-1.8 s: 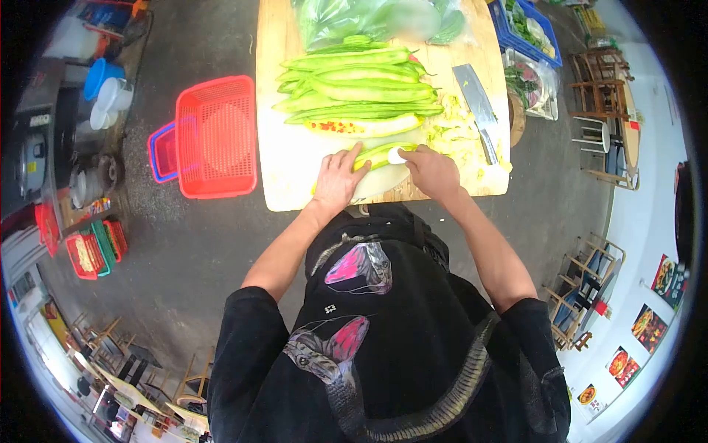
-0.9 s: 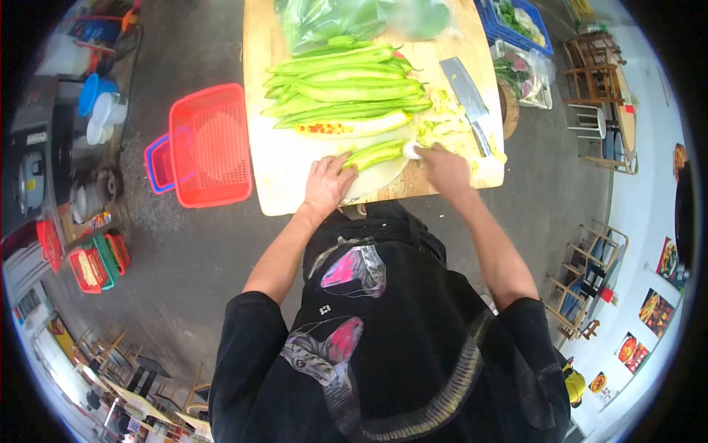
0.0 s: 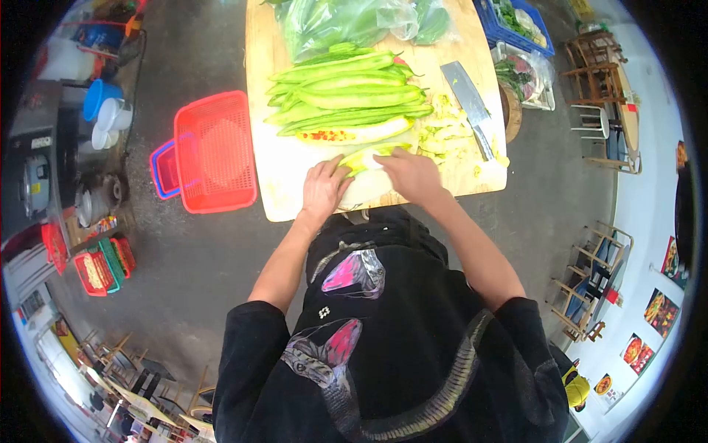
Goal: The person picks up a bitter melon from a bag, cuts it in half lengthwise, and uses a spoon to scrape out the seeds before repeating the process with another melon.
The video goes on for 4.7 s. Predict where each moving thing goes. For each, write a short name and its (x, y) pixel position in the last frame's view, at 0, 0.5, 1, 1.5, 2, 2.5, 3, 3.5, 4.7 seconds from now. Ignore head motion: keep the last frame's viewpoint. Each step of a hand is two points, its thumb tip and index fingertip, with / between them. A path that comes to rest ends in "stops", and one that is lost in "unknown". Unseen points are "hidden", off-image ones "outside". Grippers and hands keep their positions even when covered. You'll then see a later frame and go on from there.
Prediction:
white spoon: (374, 161) (395, 146) (362, 167) (355, 166) (350, 164) (354, 163) (365, 165) (374, 164) (393, 165)
bitter melon half: (358, 163) (354, 161) (345, 167) (342, 166) (340, 165) (344, 165) (344, 165) (348, 164) (356, 167)
left hand: (350, 181)/(346, 171) (348, 179)/(345, 170) (339, 181)/(338, 169) (329, 179)/(337, 165) (330, 177)/(339, 165) (332, 178)/(339, 165) (332, 179)/(339, 166) (332, 179)/(338, 167) (347, 185)/(348, 176)
right hand: (390, 170)/(377, 159) (408, 158)/(397, 148) (383, 176)/(364, 170) (378, 181)/(360, 170) (374, 179)/(355, 169) (376, 178)/(359, 169) (384, 177)/(367, 166) (393, 180)/(378, 167) (402, 180)/(397, 169)

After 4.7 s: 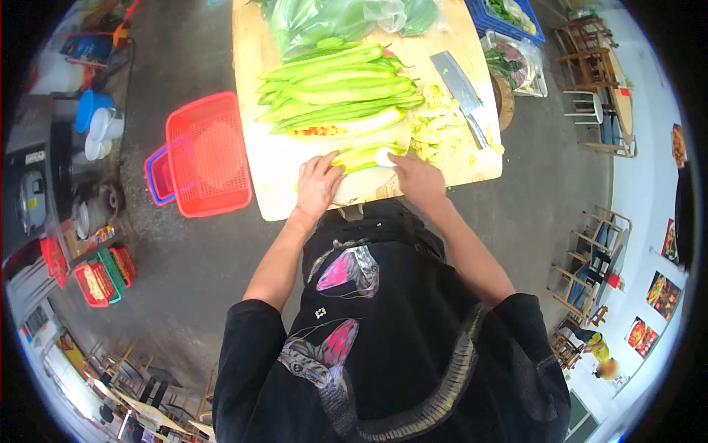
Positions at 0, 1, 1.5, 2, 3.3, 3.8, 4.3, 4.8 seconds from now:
white spoon: (386, 157) (453, 182) (441, 168) (403, 157) (336, 163) (341, 160) (341, 161) (351, 160)
bitter melon half: (350, 161) (359, 160) (344, 137) (334, 161) (332, 161) (337, 161) stops
left hand: (341, 179)/(341, 170) (373, 158)/(373, 143) (337, 118)/(329, 113) (306, 172)/(284, 170) (310, 180)/(321, 162) (321, 178)/(329, 163) (324, 181)/(331, 163) (331, 182)/(333, 164)
right hand: (397, 172)/(391, 161) (457, 193)/(460, 180) (443, 177)/(441, 165) (414, 165)/(408, 151) (358, 172)/(340, 164) (364, 170)/(348, 162) (358, 162)/(343, 161) (367, 158)/(354, 160)

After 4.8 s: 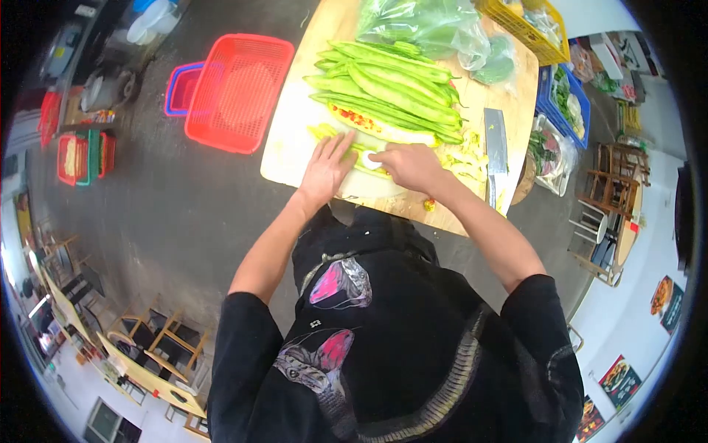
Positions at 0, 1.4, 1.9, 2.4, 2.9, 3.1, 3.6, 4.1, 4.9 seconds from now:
white spoon: (373, 159) (389, 173) (455, 172) (488, 167) (397, 175) (398, 172) (391, 173) (393, 173) (431, 172)
left hand: (344, 170)/(354, 155) (357, 177)/(366, 164) (358, 176)/(368, 164) (375, 180)/(379, 171) (371, 181)/(375, 173) (371, 179)/(376, 171) (372, 180)/(375, 174) (371, 181)/(375, 173) (373, 180)/(377, 169)
right hand: (390, 165)/(375, 161) (410, 176)/(392, 171) (470, 182)/(459, 170) (491, 179)/(495, 165) (411, 182)/(401, 170) (411, 180)/(401, 169) (406, 182)/(398, 171) (408, 183)/(397, 172) (444, 185)/(434, 173)

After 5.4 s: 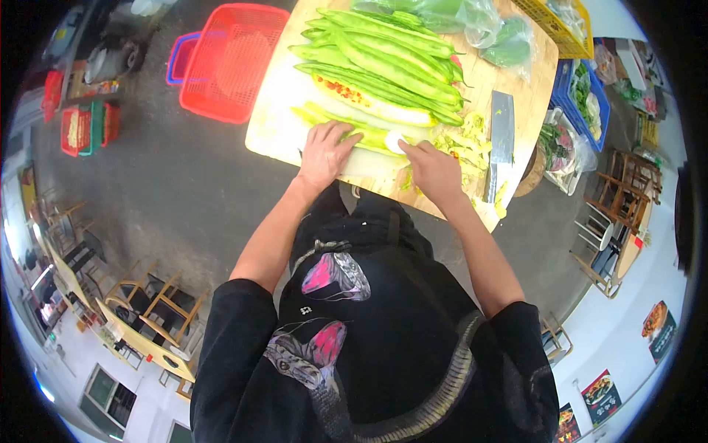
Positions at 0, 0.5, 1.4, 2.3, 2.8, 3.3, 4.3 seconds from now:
white spoon: (397, 143) (409, 144) (401, 153) (450, 172) (391, 145) (454, 170) (487, 175)
bitter melon half: (350, 131) (351, 130) (351, 134) (355, 134) (357, 135) (359, 132) (398, 155)
left hand: (349, 152)/(360, 138) (349, 149)/(359, 136) (355, 153)/(364, 143) (420, 183)/(432, 172) (342, 150)/(352, 137) (344, 142)/(357, 123) (392, 171)/(395, 157)
right hand: (415, 161)/(400, 148) (423, 160)/(414, 144) (416, 166)/(406, 153) (455, 187)/(457, 170) (403, 158)/(396, 144) (456, 184)/(457, 172) (483, 187)/(489, 176)

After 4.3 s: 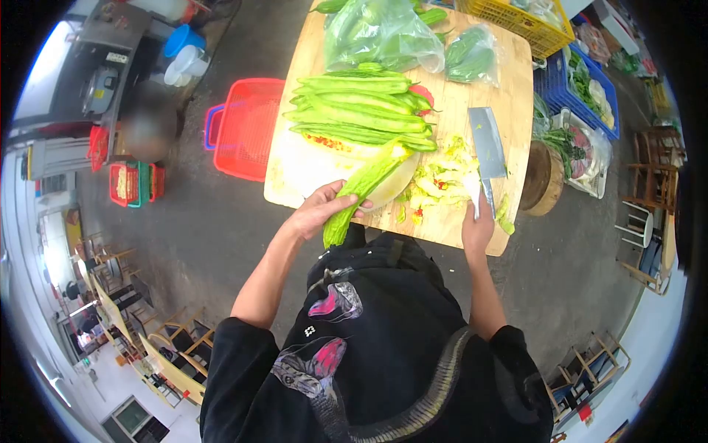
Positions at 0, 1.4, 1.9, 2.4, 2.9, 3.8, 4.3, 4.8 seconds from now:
white spoon: (475, 190) (437, 233) (434, 263) (446, 221) (385, 193) (351, 185) (363, 186) (362, 184)
bitter melon half: (363, 184) (367, 99) stops
bitter melon half: (352, 147) (357, 149) (354, 163) (354, 183) stops
left hand: (353, 196)/(362, 187) (357, 159)/(366, 140) (353, 176)/(368, 156) (341, 200)/(333, 173) (338, 197)/(340, 181) (340, 192)/(343, 179) stops
right hand: (471, 203)/(477, 191) (432, 245)/(440, 238) (425, 275)/(437, 269) (446, 234)/(455, 221) (399, 206)/(390, 188) (361, 203)/(350, 187) (375, 203)/(363, 187) (375, 200)/(360, 187)

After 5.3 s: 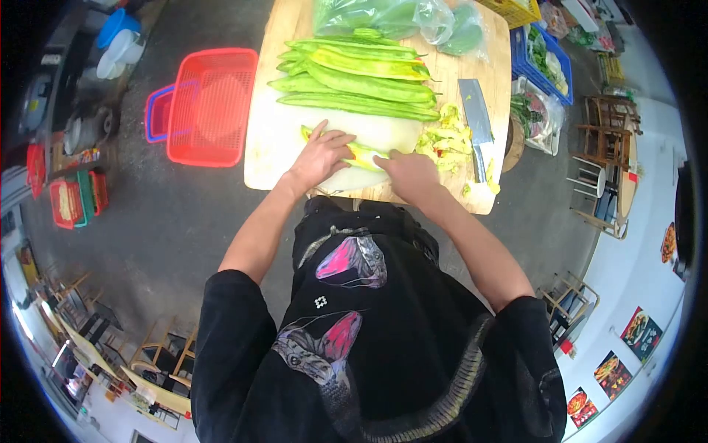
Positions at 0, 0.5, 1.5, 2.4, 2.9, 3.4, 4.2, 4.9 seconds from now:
white spoon: (379, 158) (365, 154) (369, 151) (384, 156) (410, 158) (365, 151) (342, 144) (360, 150)
bitter melon half: (358, 154) (357, 153) (343, 145) (343, 147) (344, 146) (344, 147) (333, 144) (335, 143)
left hand: (344, 166)/(350, 158) (351, 168)/(352, 158) (330, 157)/(333, 148) (332, 157)/(338, 148) (343, 162)/(351, 152) (343, 161)/(350, 152) (323, 157)/(326, 146) (325, 155)/(328, 146)
right hand: (395, 172)/(377, 160) (382, 163)/(365, 156) (389, 161)/(367, 152) (406, 168)/(383, 155) (429, 168)/(409, 153) (384, 165)/(364, 152) (360, 152)/(338, 142) (379, 160)/(360, 149)

